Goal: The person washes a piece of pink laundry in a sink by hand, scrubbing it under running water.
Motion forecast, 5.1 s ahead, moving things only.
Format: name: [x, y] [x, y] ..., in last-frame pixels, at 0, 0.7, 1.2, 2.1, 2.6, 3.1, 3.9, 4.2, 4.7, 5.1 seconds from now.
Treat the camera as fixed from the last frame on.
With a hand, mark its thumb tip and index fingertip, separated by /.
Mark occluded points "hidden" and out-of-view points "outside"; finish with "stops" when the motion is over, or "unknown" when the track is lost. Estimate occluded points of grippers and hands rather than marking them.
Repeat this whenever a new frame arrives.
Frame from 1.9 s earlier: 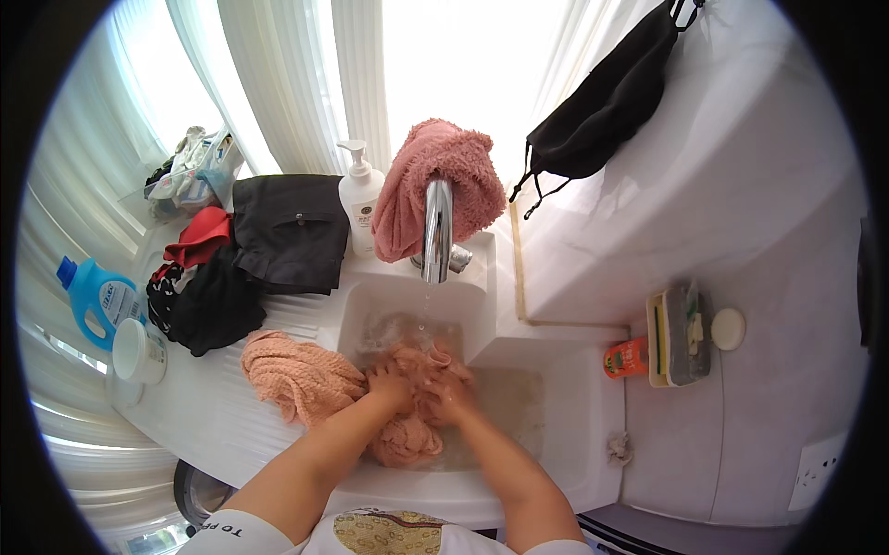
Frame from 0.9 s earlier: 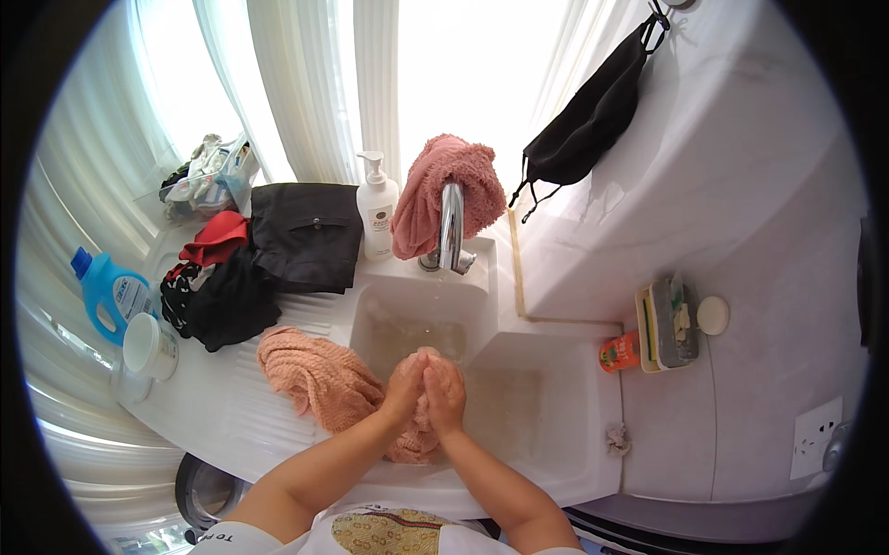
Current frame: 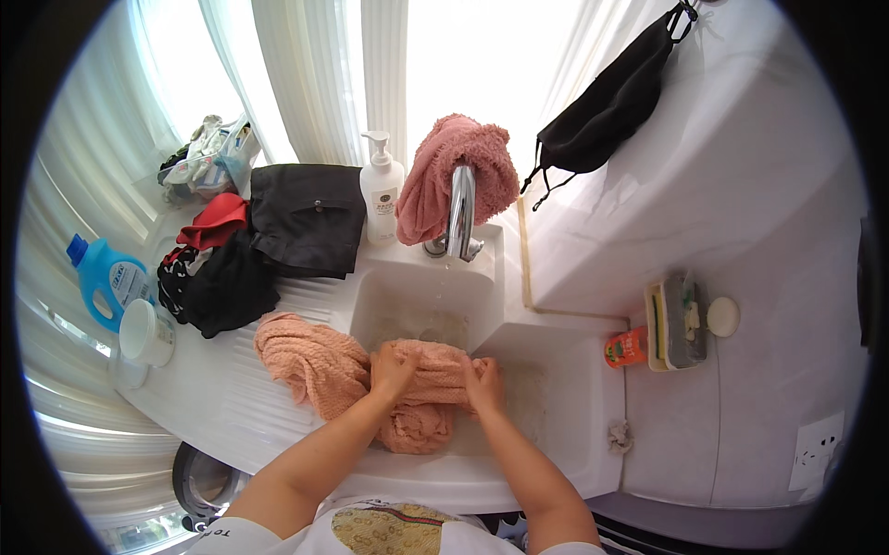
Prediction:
peach-pink knitted towel: [375, 380] [372, 382] [370, 375] [357, 382] [383, 384] [370, 376] [357, 378] [355, 379] [399, 388] [410, 381]
left hand: [420, 353]/[403, 339] [409, 393]/[410, 367] [380, 343]/[411, 346] [418, 376]/[426, 382] [431, 403]/[441, 376] [419, 360]/[423, 358] [396, 358]/[418, 365] [412, 371]/[414, 372] [394, 430]/[406, 379] [411, 387]/[398, 373]
right hand: [460, 362]/[475, 360] [446, 394]/[454, 376] [428, 379]/[448, 350] [410, 393]/[416, 390] [445, 405]/[456, 377] [443, 388]/[452, 367] [396, 390]/[410, 374] [408, 391]/[417, 382] [436, 444]/[422, 402] [436, 398]/[433, 369]

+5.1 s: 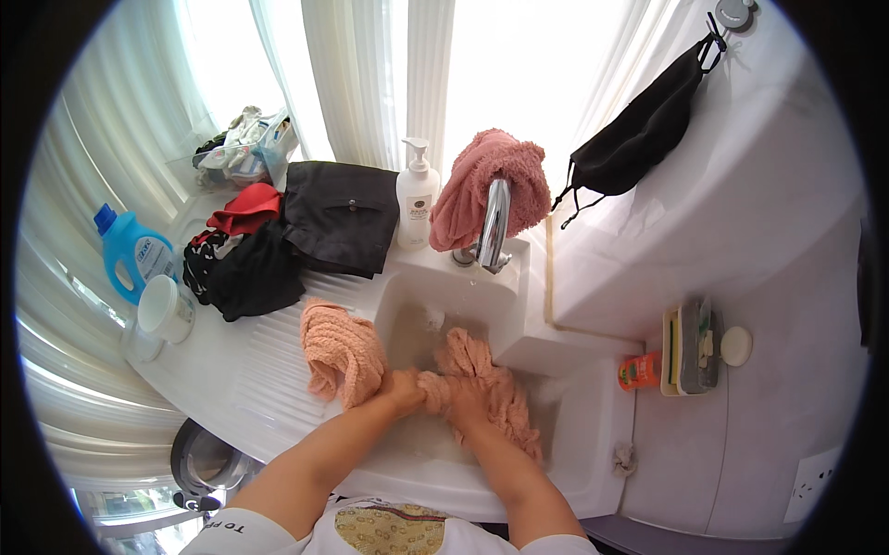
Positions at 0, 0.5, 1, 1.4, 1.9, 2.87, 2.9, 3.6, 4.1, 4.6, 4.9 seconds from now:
peach-pink knitted towel: [424, 386] [404, 373] [407, 376] [437, 377] [443, 373] [452, 392] [451, 394] [450, 393] [448, 398] [454, 397] [444, 393]
left hand: [425, 392]/[413, 377] [404, 355]/[428, 354] [432, 371]/[442, 368] [415, 410]/[437, 366] [415, 381]/[419, 359] [428, 365]/[425, 333] [428, 368]/[428, 335] [419, 351]/[401, 339] [419, 352]/[439, 344] [425, 357]/[433, 352] [428, 340]/[411, 336]
right hand: [448, 405]/[448, 376] [397, 386]/[419, 352] [435, 376]/[439, 370] [524, 396]/[509, 389] [416, 412]/[429, 367] [440, 391]/[442, 357] [437, 390]/[437, 356] [435, 361]/[445, 344] [446, 395]/[468, 356] [430, 376]/[438, 371] [442, 357]/[458, 352]

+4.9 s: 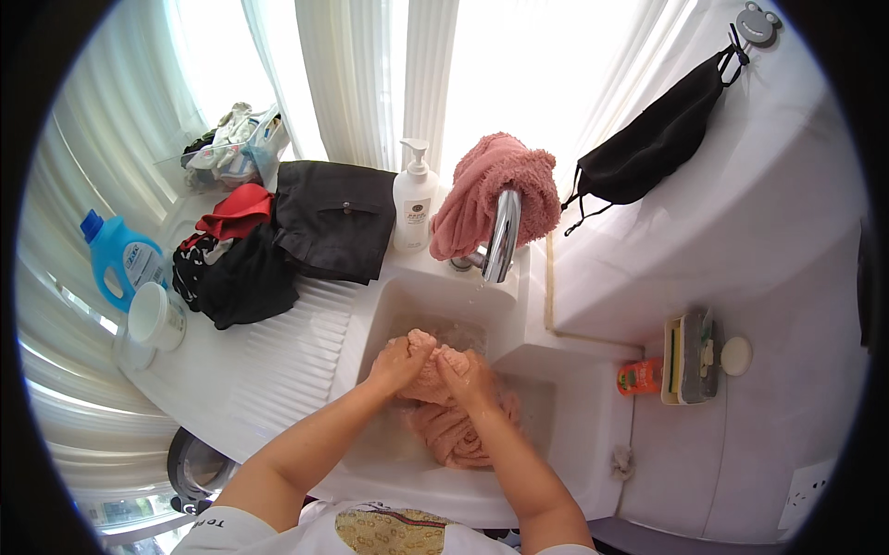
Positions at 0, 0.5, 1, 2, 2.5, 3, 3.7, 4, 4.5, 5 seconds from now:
peach-pink knitted towel: [444, 400] [450, 403] [447, 401] [454, 405] [452, 396] [451, 394] [428, 378] [345, 368] [341, 362] [356, 358]
left hand: [428, 346]/[410, 342] [423, 366]/[433, 341] [410, 334]/[432, 345] [426, 374]/[427, 372] [419, 405]/[418, 386] [422, 397]/[432, 364] [382, 358]/[396, 332] [308, 355]/[316, 323] [371, 376]/[321, 306] [350, 359]/[336, 309]
right hand: [443, 363]/[459, 357] [417, 379]/[437, 333] [432, 397]/[427, 376] [435, 395]/[440, 381] [428, 432]/[441, 376] [452, 434]/[479, 395] [454, 391]/[460, 351] [359, 365]/[376, 330] [337, 362]/[376, 327] [403, 416]/[412, 372]

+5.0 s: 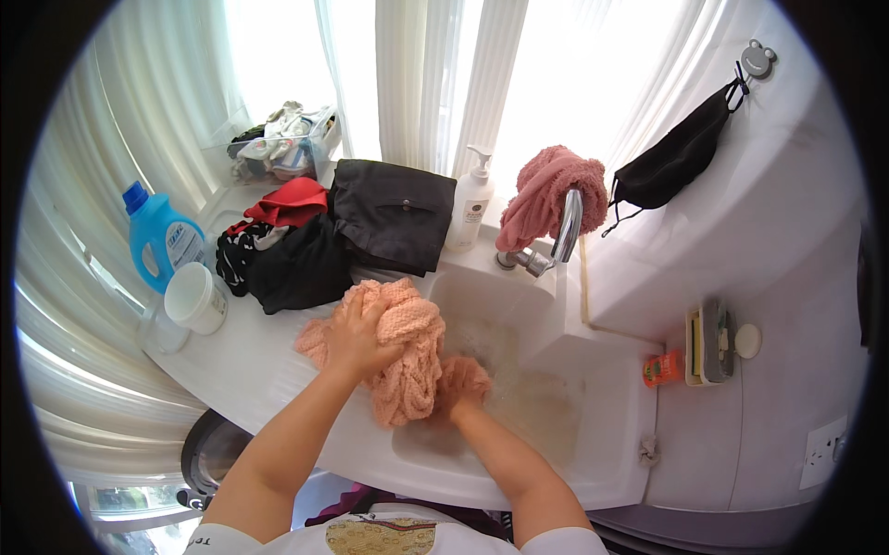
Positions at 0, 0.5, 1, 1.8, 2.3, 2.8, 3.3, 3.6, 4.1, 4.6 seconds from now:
peach-pink knitted towel: [397, 350] [402, 345] [389, 343] [380, 340] [377, 341] [385, 338] stops
round metal drain stopper: hidden hidden hidden [513, 333] [534, 338] [564, 346] [600, 355] stops
left hand: [398, 346]/[386, 298] [394, 331]/[372, 286] [425, 343]/[414, 302] [444, 384]/[446, 367] [446, 386]/[447, 370] [461, 377]/[450, 364] [464, 381]/[455, 368] [456, 386]/[453, 371] [461, 385]/[457, 364] [460, 387]/[455, 373]
right hand: [436, 409]/[446, 366] [460, 328]/[470, 308] [436, 349]/[443, 306] [456, 377]/[456, 373] [475, 388]/[475, 384] [462, 359]/[461, 351] [445, 401]/[446, 373] [446, 417]/[444, 383] [459, 366]/[451, 353] [459, 421]/[463, 392]

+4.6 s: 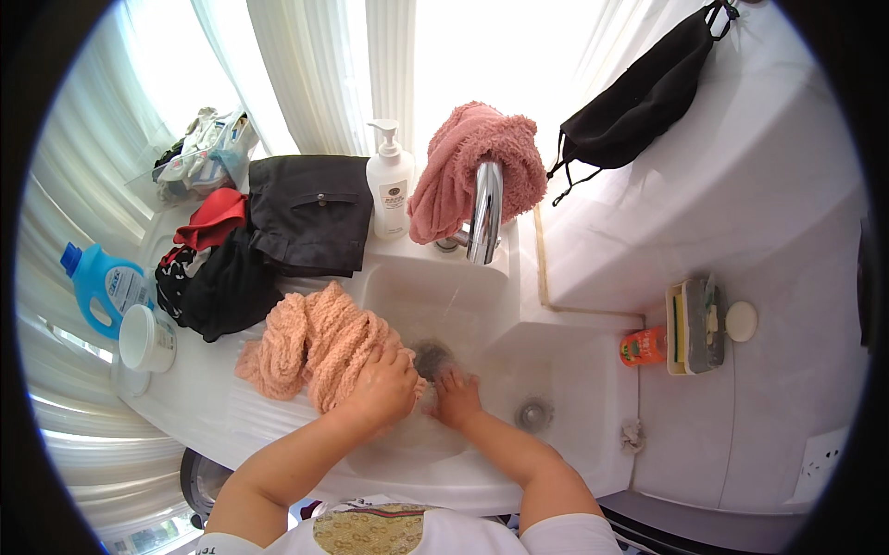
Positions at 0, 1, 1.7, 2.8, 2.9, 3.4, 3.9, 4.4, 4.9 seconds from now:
round metal drain stopper: [533, 413] [533, 413] [533, 413] [533, 413] [533, 413] [533, 413] [410, 388] [436, 384] [511, 377]
left hand: [415, 389]/[409, 373] [361, 360]/[362, 357] [361, 367]/[363, 364] [354, 376]/[359, 365] stops
right hand: [429, 414]/[430, 383] [452, 396]/[480, 375] [432, 334]/[449, 310] [511, 391]/[531, 370] [493, 396]/[513, 375] [451, 390]/[473, 364] [413, 427]/[399, 412] [459, 409]/[449, 380] [428, 346]/[435, 318]

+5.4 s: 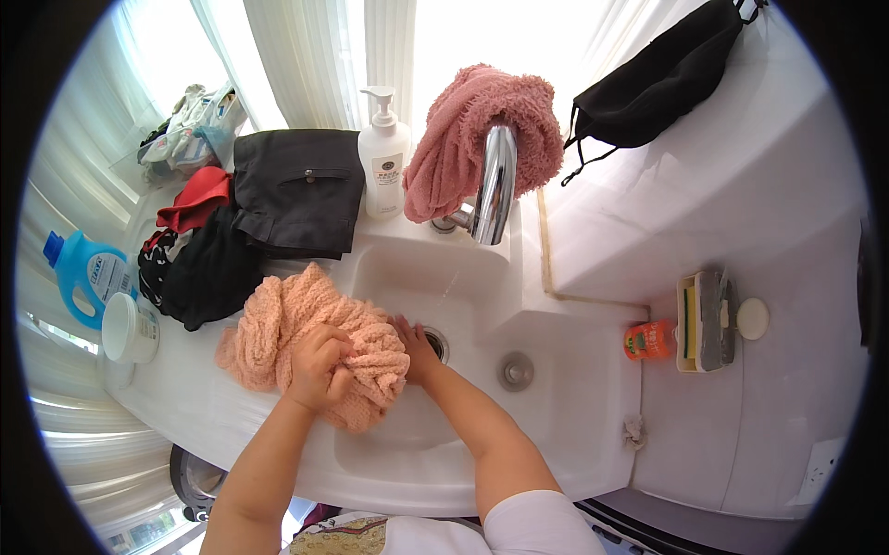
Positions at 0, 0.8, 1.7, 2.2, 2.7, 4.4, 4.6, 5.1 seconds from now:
round metal drain stopper: [515, 370] [515, 370] [515, 370] [515, 370] [418, 366] [426, 351] [428, 358] hidden
left hand: [342, 366]/[347, 356] [348, 366]/[351, 355] [345, 364]/[349, 354] [344, 364]/[350, 354] [347, 365]/[351, 355] [358, 362]/[361, 351] [398, 361]/[397, 349] [447, 365]/[456, 340]
right hand: [390, 364]/[384, 332] [502, 372]/[538, 354] [444, 398]/[450, 361] [422, 402]/[408, 370] [423, 381]/[425, 352] [406, 373]/[423, 338] [439, 302]/[457, 283] [495, 223]/[500, 216]

